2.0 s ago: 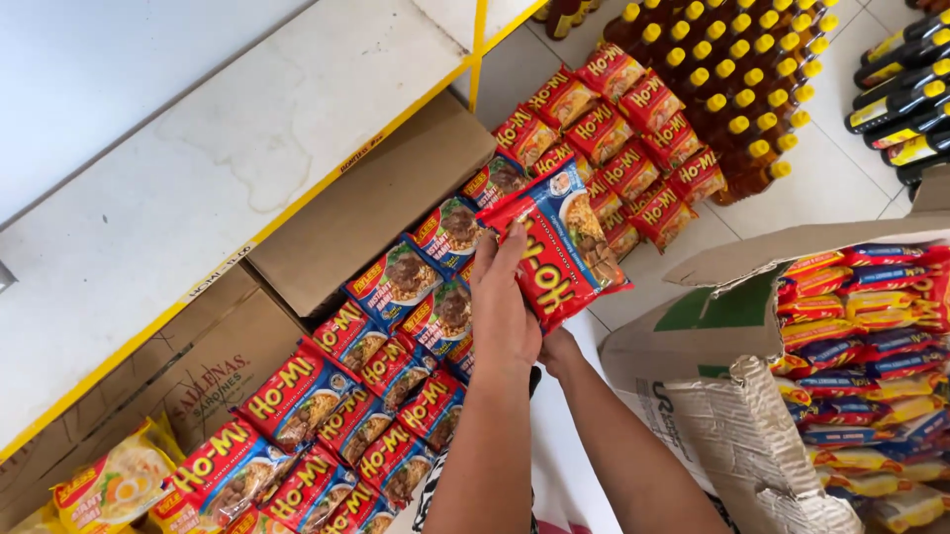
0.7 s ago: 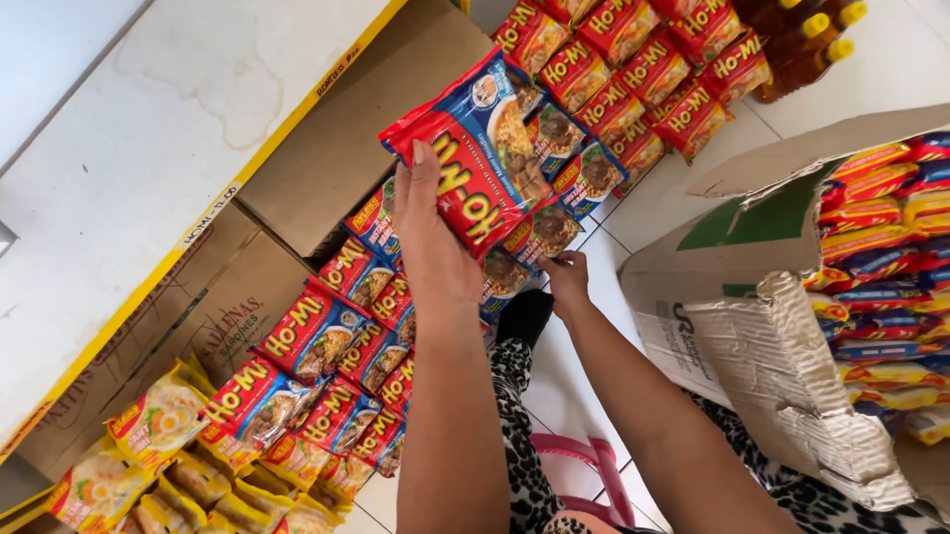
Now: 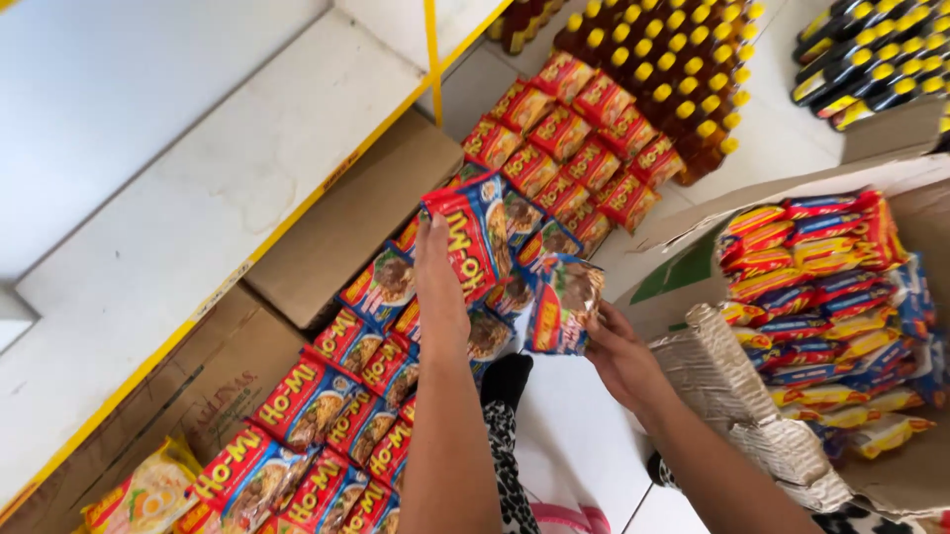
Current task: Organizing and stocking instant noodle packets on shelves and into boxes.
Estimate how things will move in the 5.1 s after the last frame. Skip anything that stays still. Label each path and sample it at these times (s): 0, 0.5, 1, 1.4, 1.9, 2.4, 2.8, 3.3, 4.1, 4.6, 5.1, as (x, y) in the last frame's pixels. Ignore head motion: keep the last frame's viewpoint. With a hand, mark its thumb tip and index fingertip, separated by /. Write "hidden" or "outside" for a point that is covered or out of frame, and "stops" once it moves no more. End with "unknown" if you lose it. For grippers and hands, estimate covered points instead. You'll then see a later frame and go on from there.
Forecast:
red and blue Ho-Mi noodle packet: (482, 234) (651, 289) (800, 320) (791, 312) (800, 263) (811, 250) (813, 237) (815, 239) (823, 235) (840, 231) (823, 230)
blue Payless instant mami packet: (564, 304) (677, 330) (794, 356) (804, 332) (797, 286) (805, 297) (810, 262) (812, 278) (810, 278) (826, 279) (812, 275)
left hand: (431, 227)/(430, 218) (676, 331)/(655, 268) (818, 391)/(804, 315) (799, 358)/(795, 289) (788, 297)/(798, 243) (779, 328)/(806, 262) (767, 285)/(810, 234) (770, 268)/(799, 232) (779, 244)/(802, 235) (813, 257)/(819, 235) (798, 269)/(790, 248)
right hand: (593, 321)/(583, 295) (698, 363)/(709, 321) (785, 400)/(811, 362) (732, 404)/(740, 395) (748, 400)/(746, 391) (740, 402)/(742, 395) (739, 406)/(740, 395) (740, 404)/(743, 394) (733, 404)/(739, 389) stops

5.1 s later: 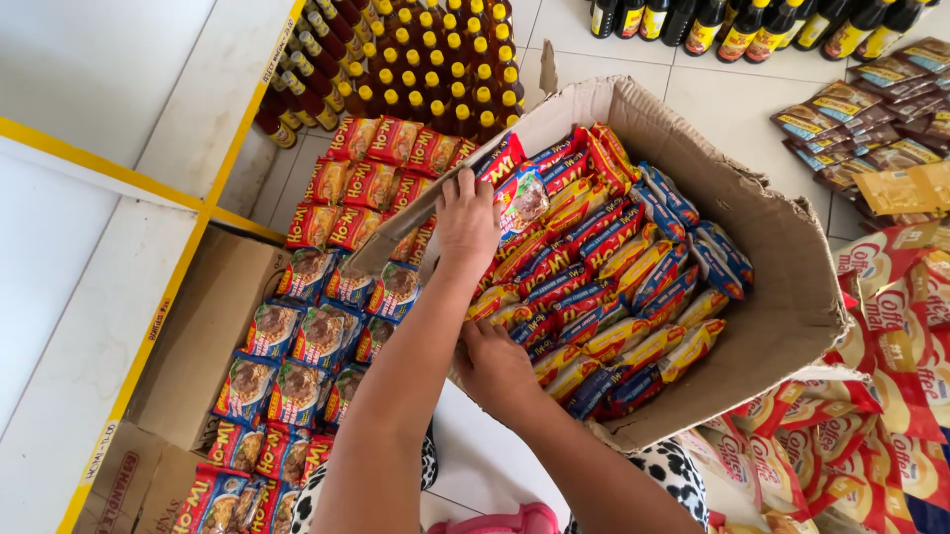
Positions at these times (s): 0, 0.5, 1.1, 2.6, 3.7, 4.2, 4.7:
red and blue Ho-Mi noodle packet: (500, 160) (510, 162) (511, 167) (464, 217) stops
blue Payless instant mami packet: (521, 200) (523, 202) (525, 200) (499, 231) stops
blue Payless instant mami packet: hidden hidden hidden (303, 434) (361, 432) (362, 429) (364, 398)
left hand: (501, 203)/(484, 189) (507, 201)/(486, 192) (519, 227)/(502, 190) (452, 290)/(434, 277) (298, 366)/(313, 362) (290, 354)/(305, 351) (255, 362)/(248, 350)
right hand: (456, 350)/(461, 333) (456, 354)/(462, 336) (455, 354)/(459, 335) (472, 335)/(470, 321) (381, 427)/(390, 408) (375, 428)/(390, 409) (387, 388)/(397, 363)

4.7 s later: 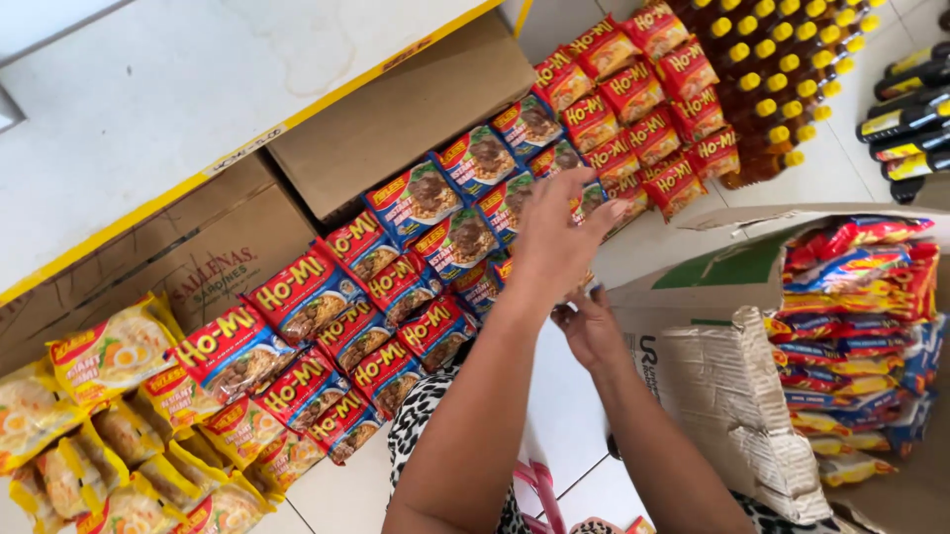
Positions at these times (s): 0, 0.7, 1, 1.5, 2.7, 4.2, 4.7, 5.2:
blue Payless instant mami packet: (552, 282) (597, 214) (586, 187) (566, 177) (553, 167) (574, 167) (516, 164) (645, 251)
red and blue Ho-Mi noodle packet: (438, 332) (438, 332) (458, 332) (488, 332) (533, 277) hidden (494, 329) (494, 329)
red and orange Ho-Mi noodle packet: (672, 184) (672, 184) (672, 184) (672, 184) (672, 184) (682, 203) (601, 146) (666, 278)
left hand: (620, 202)/(588, 176) (590, 212)/(578, 204) (576, 195)/(568, 178) (560, 191)/(549, 164) (535, 154)/(529, 145) (539, 151)/(543, 157) (497, 152)/(496, 148) (659, 276)/(646, 242)
right hand: (572, 289)/(581, 272) (548, 292)/(540, 292) (508, 321)/(513, 319) (474, 346)/(481, 339) (558, 275)/(552, 273) (674, 221)/(674, 221) (609, 195)/(605, 184) (668, 315)/(668, 301)

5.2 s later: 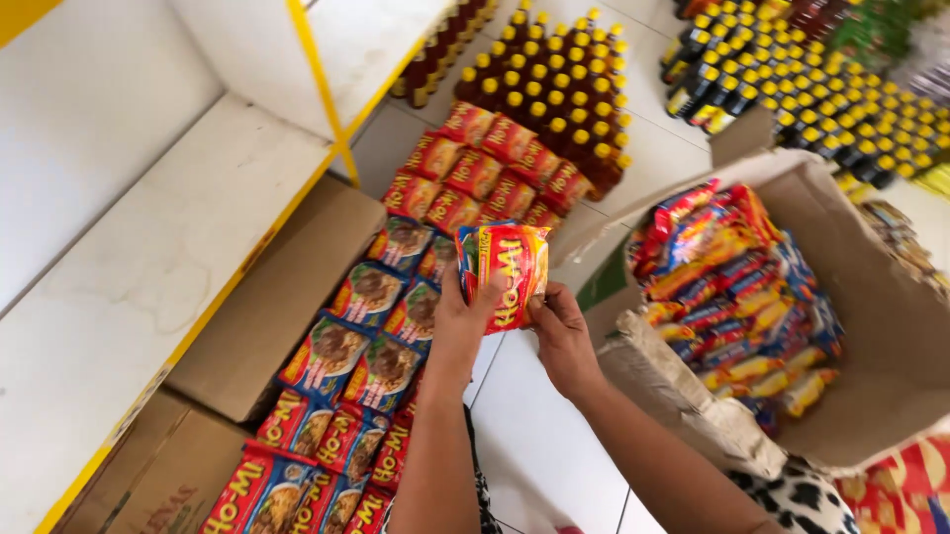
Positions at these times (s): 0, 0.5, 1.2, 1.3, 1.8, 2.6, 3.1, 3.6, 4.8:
blue Payless instant mami packet: (472, 264) (626, 260) (742, 265) (728, 262) (750, 262) (723, 255) (710, 257) (698, 250) (677, 274)
red and orange Ho-Mi noodle packet: (509, 274) (639, 304) (727, 285) (712, 284) (722, 283) (690, 276) (694, 270) (688, 270) (692, 281)
left hand: (493, 276)/(479, 256) (615, 334)/(582, 270) (706, 303)/(692, 259) (692, 294)/(684, 256) (694, 260)/(678, 222) (656, 255)/(652, 232) (660, 297)/(643, 270) (675, 293)/(641, 265) (454, 313)/(464, 313)
right hand: (535, 301)/(529, 290) (627, 346)/(637, 320) (678, 315)/(680, 308) (671, 315)/(676, 306) (675, 312)/(688, 290) (668, 310)/(680, 290) (669, 306)/(692, 274) (675, 297)/(686, 271) (513, 386)/(508, 370)

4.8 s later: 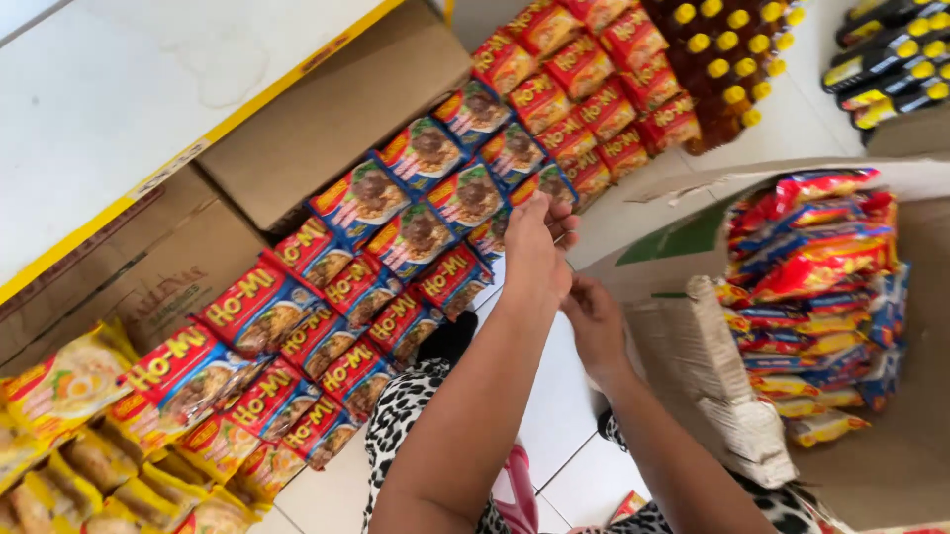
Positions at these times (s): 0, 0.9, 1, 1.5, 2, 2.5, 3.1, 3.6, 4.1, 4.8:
blue Payless instant mami packet: (546, 190) (503, 182) (517, 170) (519, 169) (512, 195) (493, 201) (465, 174) (488, 170) (616, 216) (735, 306)
red and orange Ho-Mi noodle packet: (588, 177) (588, 177) (588, 177) (588, 177) (588, 177) (598, 166) (542, 164) (594, 258) (674, 278) (757, 337)
left hand: (538, 196)/(548, 200) (478, 160)/(445, 148) (508, 168)/(454, 138) (515, 198)/(477, 190) (514, 185)/(485, 173) (485, 165)/(481, 162) (466, 163)/(453, 162) (489, 176)/(457, 166) (639, 257)/(618, 207) (738, 363)/(735, 310)
right hand: (563, 295)/(563, 278) (505, 204)/(526, 196) (520, 198)/(536, 179) (540, 215)/(519, 197) (575, 171)/(573, 171) (573, 148)/(577, 152) (546, 187)/(568, 179) (617, 279)/(624, 263) (685, 301)/(709, 282) (774, 397)/(808, 344)

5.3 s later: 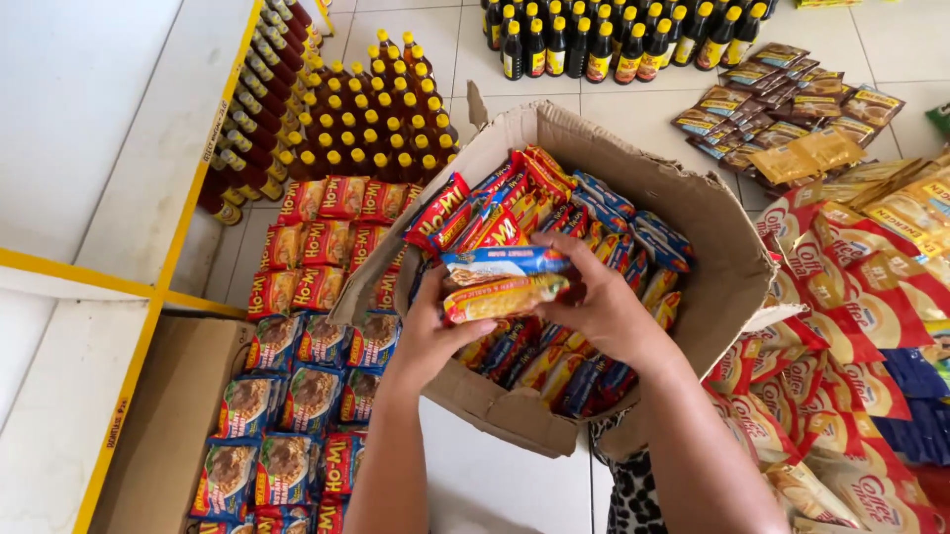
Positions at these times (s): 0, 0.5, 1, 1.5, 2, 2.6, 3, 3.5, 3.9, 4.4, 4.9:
blue Payless instant mami packet: (505, 264) (513, 270) (510, 275) (518, 260) hidden hidden hidden hidden hidden hidden (443, 258)
red and orange Ho-Mi noodle packet: (505, 298) (527, 293) (526, 297) (530, 280) hidden hidden hidden hidden hidden hidden (463, 279)
left hand: (492, 325)/(462, 263) (522, 315)/(486, 288) (491, 296)/(486, 299) (519, 304)/(500, 298) (426, 320)/(420, 313) outside outside outside outside outside outside
right hand: (531, 315)/(535, 246) (548, 301)/(562, 255) (546, 287)/(558, 271) (551, 274)/(557, 261) unknown

